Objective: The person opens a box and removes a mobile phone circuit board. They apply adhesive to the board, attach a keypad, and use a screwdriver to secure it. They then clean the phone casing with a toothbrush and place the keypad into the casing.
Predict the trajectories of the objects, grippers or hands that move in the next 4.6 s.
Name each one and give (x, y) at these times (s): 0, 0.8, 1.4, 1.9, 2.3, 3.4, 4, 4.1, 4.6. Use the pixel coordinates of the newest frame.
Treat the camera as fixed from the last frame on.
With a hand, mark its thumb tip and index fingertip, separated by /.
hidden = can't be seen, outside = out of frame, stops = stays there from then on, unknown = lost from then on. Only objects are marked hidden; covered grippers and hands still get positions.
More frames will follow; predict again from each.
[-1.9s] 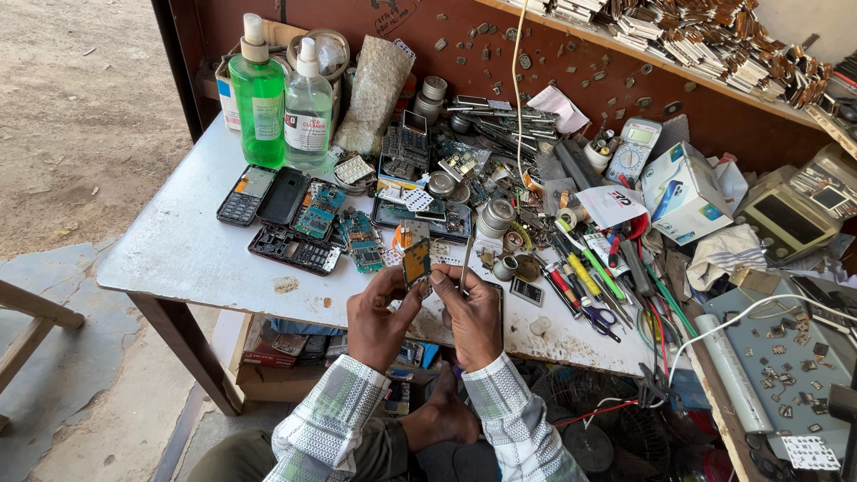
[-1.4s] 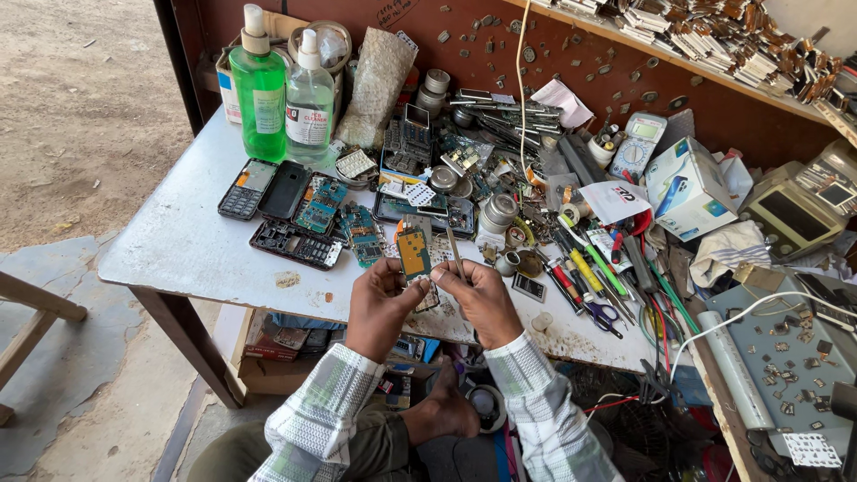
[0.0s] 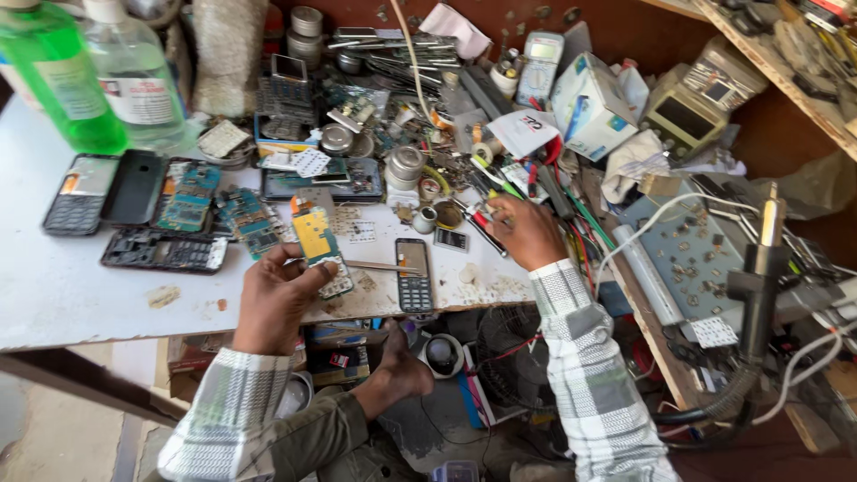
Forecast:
red and yellow screwdriver with white cap: (487, 224) (512, 186) (389, 223) (386, 220) (382, 222) (364, 230) (362, 228) stops
left hand: (330, 267)/(321, 252) (344, 263)/(334, 248) (342, 261)/(332, 246) (341, 260)/(330, 245) stops
right hand: (487, 226)/(490, 203) (510, 186)/(506, 177) (370, 237)/(419, 185) (367, 234)/(415, 182) (365, 237)/(407, 185) (365, 223)/(371, 196) (369, 221)/(380, 198) (364, 221)/(384, 199) (363, 215)/(380, 202)

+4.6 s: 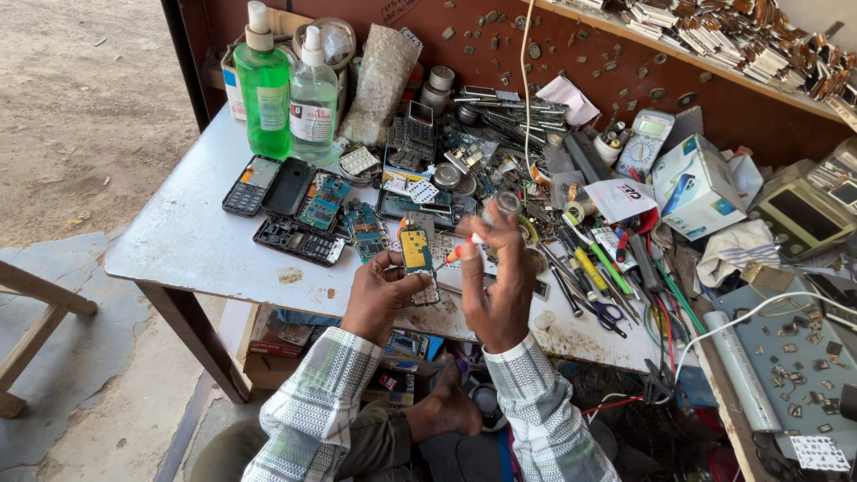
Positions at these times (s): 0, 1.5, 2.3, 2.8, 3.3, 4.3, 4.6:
green and yellow phone circuit board with white keypad contacts: (419, 265) (416, 263) (407, 265) (398, 262) (392, 260) (379, 264) (380, 263)
metal tweezers: (458, 293) (458, 293) (458, 293) (458, 293) (476, 280) (507, 259) (509, 258)
red and yellow screwdriver with white cap: (458, 252) (459, 251) (590, 272) (587, 286) (584, 301) stops
left hand: (426, 278)/(418, 264) (422, 276)/(413, 263) (411, 281)/(404, 267) (401, 275)/(397, 260) (395, 275)/(391, 255) (384, 269)/(376, 259) (384, 269)/(377, 259)
right hand: (458, 244)/(477, 236) (461, 241)/(475, 235) (578, 280)/(589, 257) (525, 298)/(530, 284) (485, 272)/(490, 265) (491, 263)/(501, 258) (494, 260)/(505, 257)

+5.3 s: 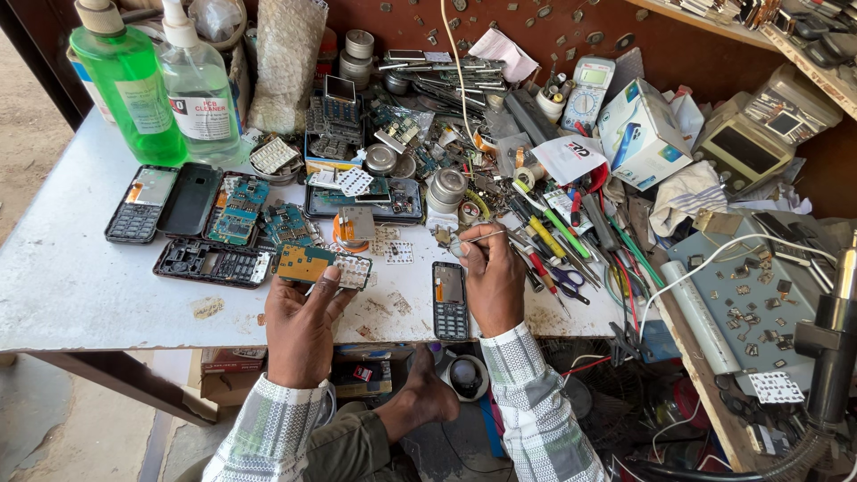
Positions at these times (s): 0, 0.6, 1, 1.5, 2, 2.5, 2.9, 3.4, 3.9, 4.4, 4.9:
green and yellow phone circuit board with white keypad contacts: (324, 266) (326, 266) (326, 266) (326, 267) (326, 268) (329, 266) (331, 266) (332, 265) (336, 262) stops
metal tweezers: (477, 238) (478, 235) (477, 234) (482, 233) (453, 233) (424, 230) (427, 231) (424, 231) (419, 219) (398, 256) (404, 261)
left hand: (329, 272)/(320, 262) (329, 272)/(322, 261) (331, 272)/(323, 261) (332, 272)/(322, 261) (331, 272)/(324, 260) (333, 272)/(327, 258) (336, 271)/(328, 259) (335, 270)/(329, 257) (335, 266)/(333, 251) (345, 269)/(330, 243) (345, 272)/(331, 237)
right hand: (467, 241)/(470, 236) (468, 240)/(471, 232) (462, 240)/(466, 234) (467, 236)/(472, 231) (457, 240)/(447, 226) (426, 246)/(428, 234) (434, 245)/(428, 235) (424, 249)/(425, 237) (427, 237)/(431, 231) (389, 272)/(389, 265) (389, 267)/(389, 268)

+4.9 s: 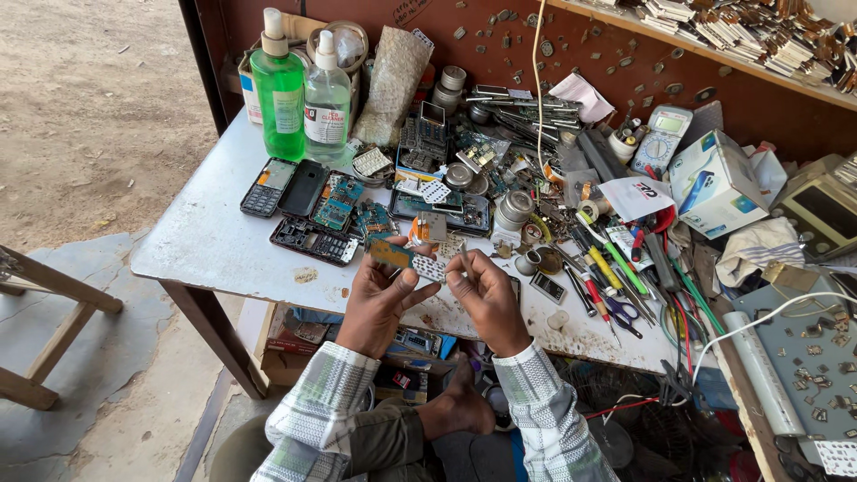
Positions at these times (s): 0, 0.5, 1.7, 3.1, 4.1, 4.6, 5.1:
green and yellow phone circuit board with white keypad contacts: (408, 261) (423, 262) (431, 246) (427, 249) (418, 252) (412, 250) (413, 248)
metal tweezers: (465, 270) (476, 254) (463, 275) (494, 246) (477, 299) (477, 299) hidden
red and yellow screwdriver with white cap: hidden hidden hidden hidden (594, 298) (490, 239) (481, 239)
left hand: (412, 270)/(403, 238) (423, 250)/(411, 254) (433, 266)/(419, 232) (422, 261)/(414, 236) (413, 272)/(399, 238) (410, 264)/(402, 235) (410, 264)/(401, 237)
right hand: (450, 273)/(449, 275) (466, 267)/(460, 261) (449, 282)/(459, 265) (492, 268)/(490, 248) (597, 303)/(600, 284) (473, 252)/(530, 201) (452, 257)/(502, 205)

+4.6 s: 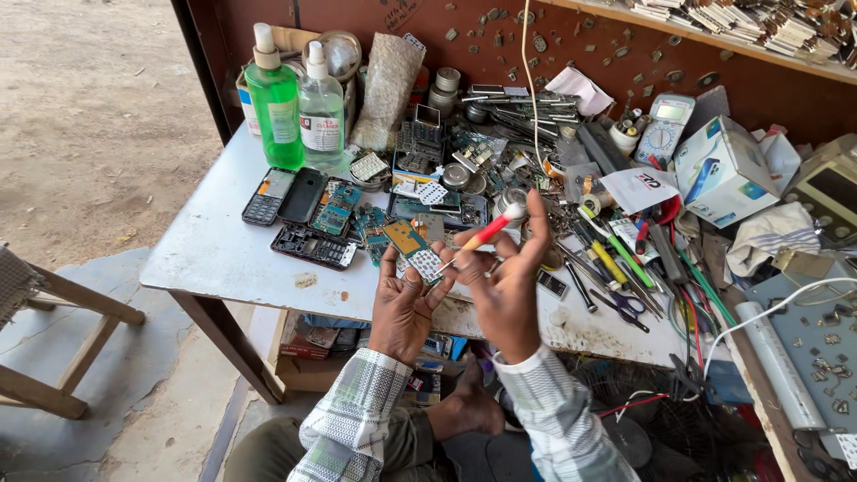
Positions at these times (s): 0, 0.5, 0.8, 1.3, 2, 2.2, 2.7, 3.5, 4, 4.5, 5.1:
green and yellow phone circuit board with white keypad contacts: (414, 252) (415, 250) (415, 248) (414, 247) (417, 247) (414, 246) (417, 248) (412, 249) (410, 249) (405, 251) (434, 269)
red and yellow screwdriver with white cap: (479, 237) (471, 238) (470, 238) (457, 238) (456, 233) (457, 234) (460, 237) (458, 241) (456, 240) (450, 240) (487, 266)
left hand: (412, 266)/(404, 238) (412, 266)/(403, 240) (413, 265)/(404, 238) (412, 263)/(403, 238) (409, 262)/(405, 239) (408, 261)/(404, 238) (411, 260)/(405, 239) (410, 262)/(403, 241) (409, 262)/(403, 244) (410, 272)/(400, 242) (440, 280)/(434, 251)
right hand: (471, 252)/(526, 198) (450, 257)/(498, 203) (450, 258)/(496, 202) (436, 260)/(483, 206) (444, 241)/(477, 207) (436, 239)/(478, 216) (447, 229)/(480, 220) (458, 226)/(476, 215) (456, 236)/(474, 213) (445, 251)/(473, 212) (477, 275)/(512, 252)

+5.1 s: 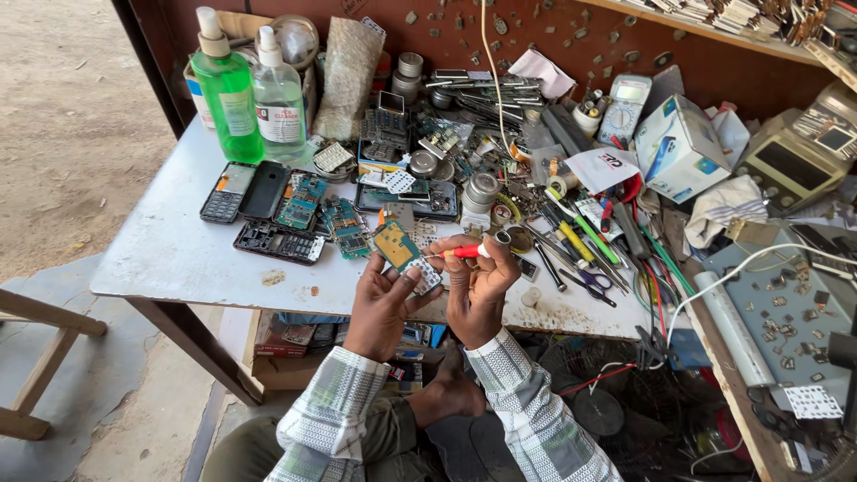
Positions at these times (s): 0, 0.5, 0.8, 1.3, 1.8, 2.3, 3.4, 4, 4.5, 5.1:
green and yellow phone circuit board with white keypad contacts: (407, 258) (408, 256) (409, 256) (393, 259) (394, 258) (389, 293) (523, 346) (522, 368) (524, 384) (532, 394)
metal tweezers: hidden hidden hidden hidden hidden (442, 289) (434, 289) (373, 285) stops
red and yellow screwdriver with white cap: (458, 252) (462, 249) (457, 255) (440, 249) (425, 263) (572, 265) (565, 271) stops
black phone front casing with keypad: hidden hidden hidden hidden (478, 289) (478, 289) (478, 289) (478, 289) (480, 280) (493, 313)
left hand: (413, 269)/(406, 241) (415, 268)/(406, 241) (419, 270)/(408, 242) (401, 275)/(390, 243) (403, 277)/(393, 243) (386, 302)/(392, 274) (433, 298)/(440, 282) (452, 302)/(432, 252) (474, 300)/(452, 236) (463, 311)/(466, 292)
right hand: (449, 261)/(482, 237) (452, 258)/(485, 234) (441, 256)/(460, 242) (436, 254)/(454, 244) (425, 263)/(435, 249) (565, 271)/(576, 250) (545, 376)/(529, 371) (542, 400)/(524, 388) (546, 416)/(528, 398) (551, 425)/(532, 400)

